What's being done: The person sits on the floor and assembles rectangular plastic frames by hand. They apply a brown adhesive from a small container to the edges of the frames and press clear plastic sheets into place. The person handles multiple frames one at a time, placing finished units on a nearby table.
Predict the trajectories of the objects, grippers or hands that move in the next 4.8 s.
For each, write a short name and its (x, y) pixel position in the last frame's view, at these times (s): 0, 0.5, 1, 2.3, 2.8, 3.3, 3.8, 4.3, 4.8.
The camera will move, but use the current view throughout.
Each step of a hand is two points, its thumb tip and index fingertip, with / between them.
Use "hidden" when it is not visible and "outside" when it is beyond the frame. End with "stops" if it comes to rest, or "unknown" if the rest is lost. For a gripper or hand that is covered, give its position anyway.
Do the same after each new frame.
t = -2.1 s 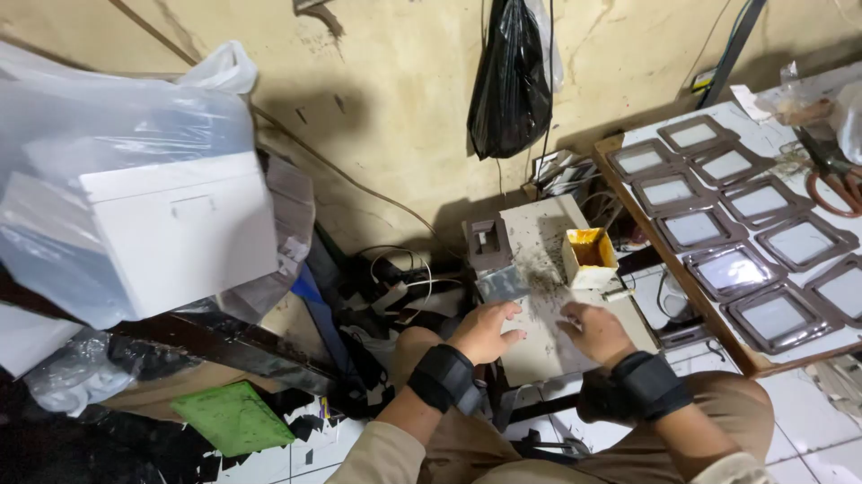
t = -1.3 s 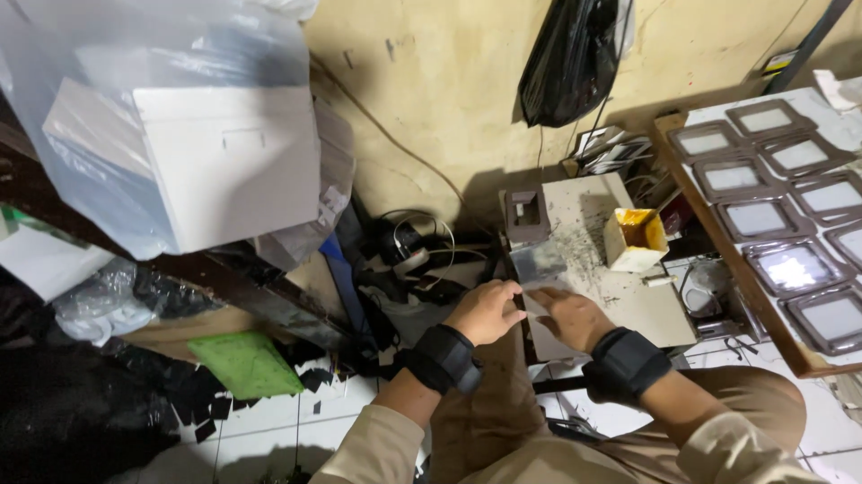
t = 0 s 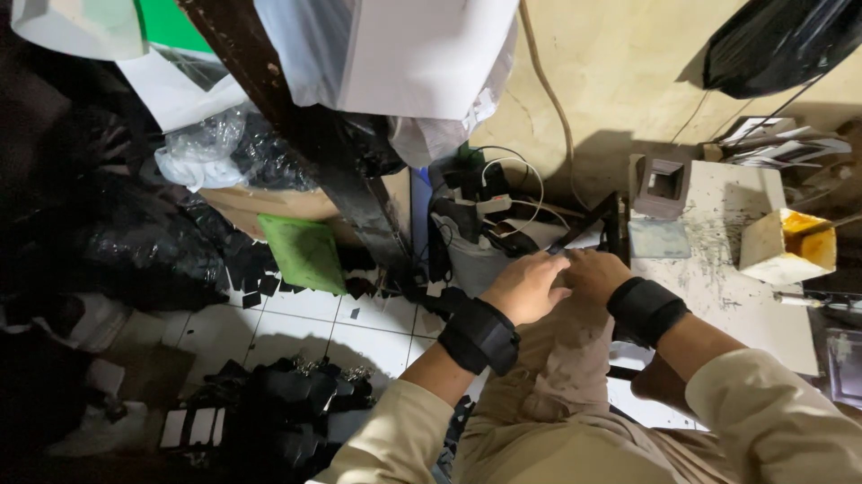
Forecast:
left hand: (567, 292)/(566, 266) (583, 298)/(583, 276) (658, 327)/(667, 299) (813, 453)/(821, 431) (801, 459)/(809, 439) (815, 452)/(826, 440) (816, 385)/(812, 371) (752, 315)/(763, 304) (674, 277)/(685, 275)
right hand: (572, 280)/(570, 280) (573, 276)/(576, 284) (694, 331)/(685, 329) (783, 429)/(767, 437) (746, 421)/(748, 438) (749, 426)/(751, 437) (781, 402)/(774, 397) (747, 352)/(734, 344) (739, 335)/(731, 324)

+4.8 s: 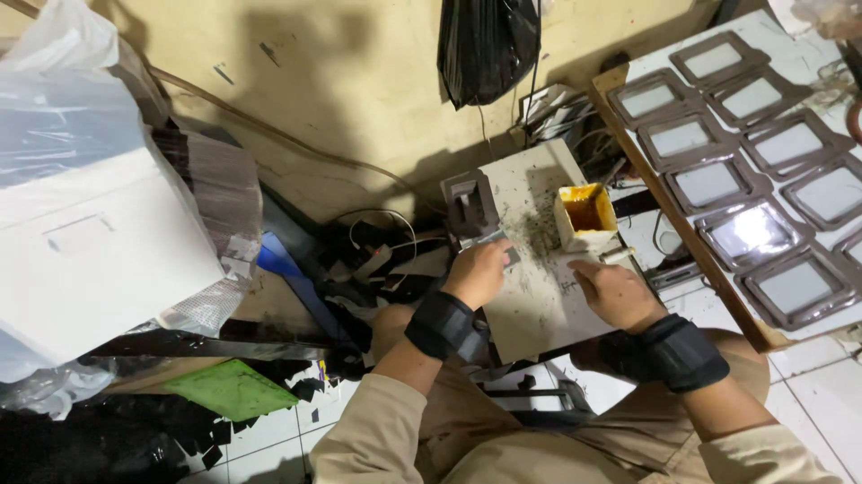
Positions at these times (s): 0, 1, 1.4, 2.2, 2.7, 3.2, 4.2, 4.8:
brown rectangular frame: (469, 202) (469, 202) (469, 202) (473, 198) (531, 263) (540, 288) (528, 311) (531, 309)
left hand: (500, 261)/(511, 252) (478, 239)/(472, 246) (475, 232)/(471, 219) (471, 215)/(469, 206) (526, 271)/(529, 264) (523, 271)/(526, 272) (506, 289)/(511, 279) (504, 288)/(512, 281)
right hand: (579, 277)/(573, 269) (597, 273)/(596, 264) (602, 276)/(597, 265) (598, 282)/(597, 272) (570, 279)/(564, 266) (557, 283)/(554, 271) (613, 277)/(605, 269) (619, 275)/(608, 257)

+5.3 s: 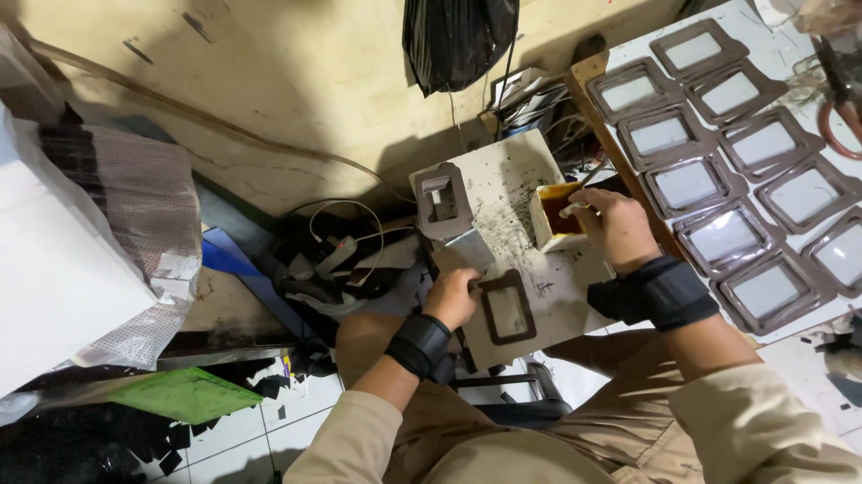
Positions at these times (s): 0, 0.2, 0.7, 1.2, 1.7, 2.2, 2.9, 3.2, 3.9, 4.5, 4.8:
small white glue applicator: (574, 210) (564, 209) (568, 211) (556, 239) (496, 275) (490, 275) (490, 280) (491, 287) (496, 315) (541, 262) (570, 207)
left hand: (478, 289)/(482, 281) (477, 292)/(477, 280) (478, 292)/(474, 287) (486, 292)/(482, 277) (480, 289)/(483, 276) (476, 287)/(480, 278) (475, 293)/(476, 285) (484, 299)/(478, 283) (486, 310)/(481, 273) (485, 304)/(493, 269) (505, 336)/(507, 264)
right hand: (572, 211)/(566, 201) (566, 212)/(566, 204) (575, 209)/(571, 201) (559, 225)/(555, 212) (501, 274)/(498, 263) (497, 274)/(496, 265) (500, 278)/(498, 272) (502, 285)/(501, 282) (501, 314)/(498, 309) (555, 259)/(539, 250) (577, 204)/(577, 193)

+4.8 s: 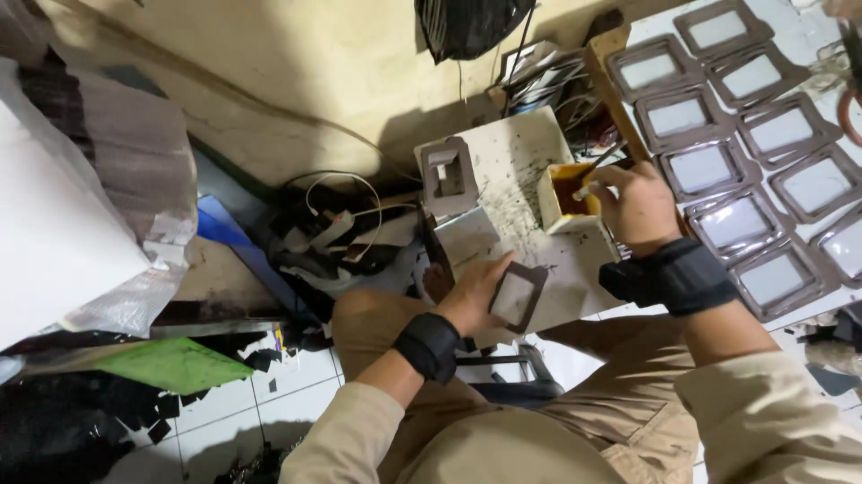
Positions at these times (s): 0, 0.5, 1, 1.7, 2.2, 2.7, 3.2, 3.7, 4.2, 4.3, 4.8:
brown rectangular frame: (517, 296) (513, 288) (519, 290) (520, 283) (519, 284) (516, 282) (516, 277) (522, 274) (515, 289) (516, 291) (517, 283)
small white glue applicator: (587, 191) (581, 190) (567, 223) (503, 264) (500, 271) (501, 287) (501, 296) (566, 222) (585, 188) (581, 188) (595, 189)
left hand: (509, 321)/(516, 248) (506, 322)/(487, 275) (483, 291)/(488, 252) (506, 311)/(488, 256) (509, 311)/(489, 254) (502, 305)/(485, 256) (491, 310)/(487, 260) (509, 311)/(512, 285) (486, 288)/(490, 285) (480, 284)/(482, 278) (497, 281)/(482, 265)
right hand: (591, 189)/(592, 177) (583, 189)/(582, 184) (577, 215)/(565, 207) (506, 265)/(505, 256) (502, 266)/(501, 262) (496, 284)/(497, 277) (501, 292)/(503, 296) (572, 230)/(562, 216) (590, 190)/(585, 181) (587, 191)/(583, 183) (601, 182)/(598, 174)

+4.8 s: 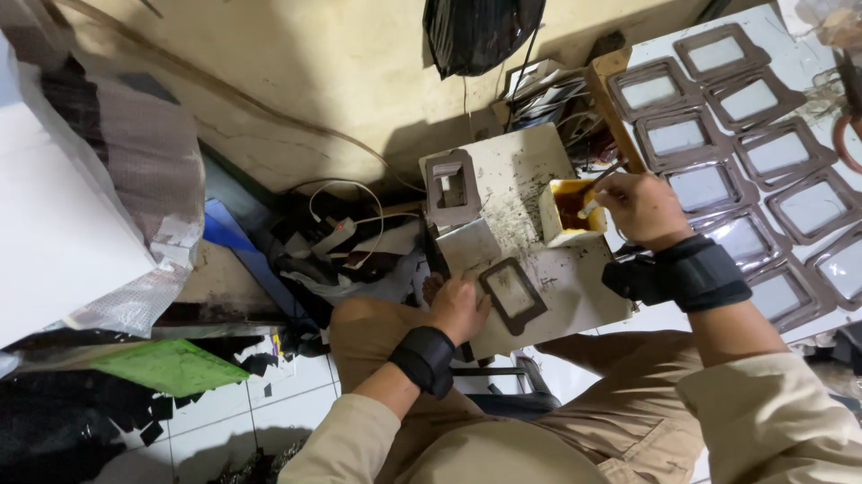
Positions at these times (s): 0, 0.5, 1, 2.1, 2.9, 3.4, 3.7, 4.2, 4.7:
small white glue applicator: (590, 206) (508, 262) (499, 263) (503, 291) (523, 292) (508, 290) (497, 296) (501, 305) (512, 311)
left hand: (492, 293)/(478, 277) (491, 296)/(480, 268) (492, 297)/(483, 271) (508, 328)/(480, 268) (501, 325)/(479, 262) (478, 304)/(485, 258) (490, 308)/(481, 283) (488, 305)/(476, 290) (490, 307)/(475, 297)
right hand: (596, 198)/(593, 190) (515, 262)/(505, 257) (502, 263)/(501, 255) (508, 290)/(507, 285) (533, 290)/(526, 291) (514, 293)/(510, 289) (499, 293)/(494, 292) (506, 308)/(504, 305) (514, 336)/(512, 314)

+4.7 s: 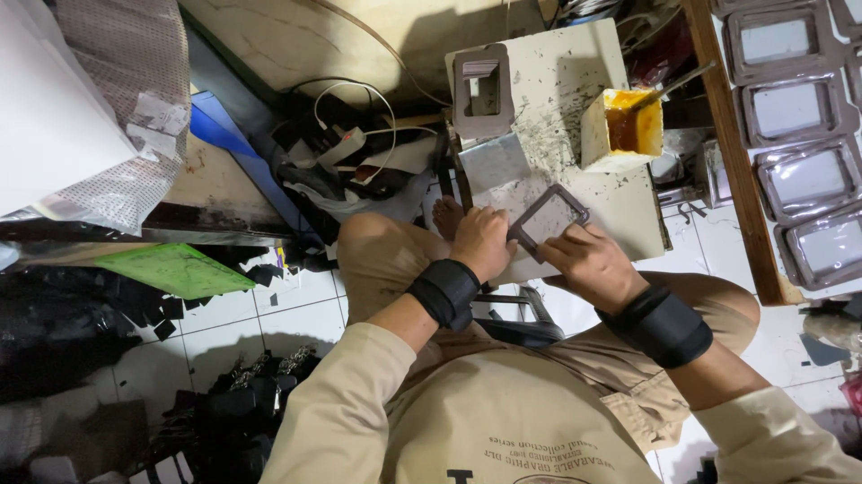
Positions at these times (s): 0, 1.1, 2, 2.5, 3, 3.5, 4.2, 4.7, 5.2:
brown rectangular frame: (550, 223) (559, 230) (551, 242) stops
small white glue applicator: (543, 251) (651, 197) (653, 188) (638, 189) (635, 187) (635, 189) (633, 185) (639, 176) (649, 137)
clear plastic sheet: (494, 163) (494, 163) (494, 163) (494, 163) (494, 163) (494, 163) (508, 174) (503, 172) (518, 157)
left hand: (516, 245)/(501, 233) (539, 214)/(547, 208) (496, 167)/(481, 163) (493, 184)/(475, 170) (499, 200)/(481, 193) (501, 202)/(484, 201) (479, 197)/(484, 197) (480, 198)/(499, 178) (505, 159)/(502, 119)
right hand: (541, 278)/(543, 254) (664, 207)/(662, 193) (665, 195)/(665, 184) (650, 197)/(650, 189) (646, 199)/(650, 189) (643, 200)/(646, 184) (642, 197)/(643, 181) (642, 189)/(644, 169) (656, 136)/(658, 123)

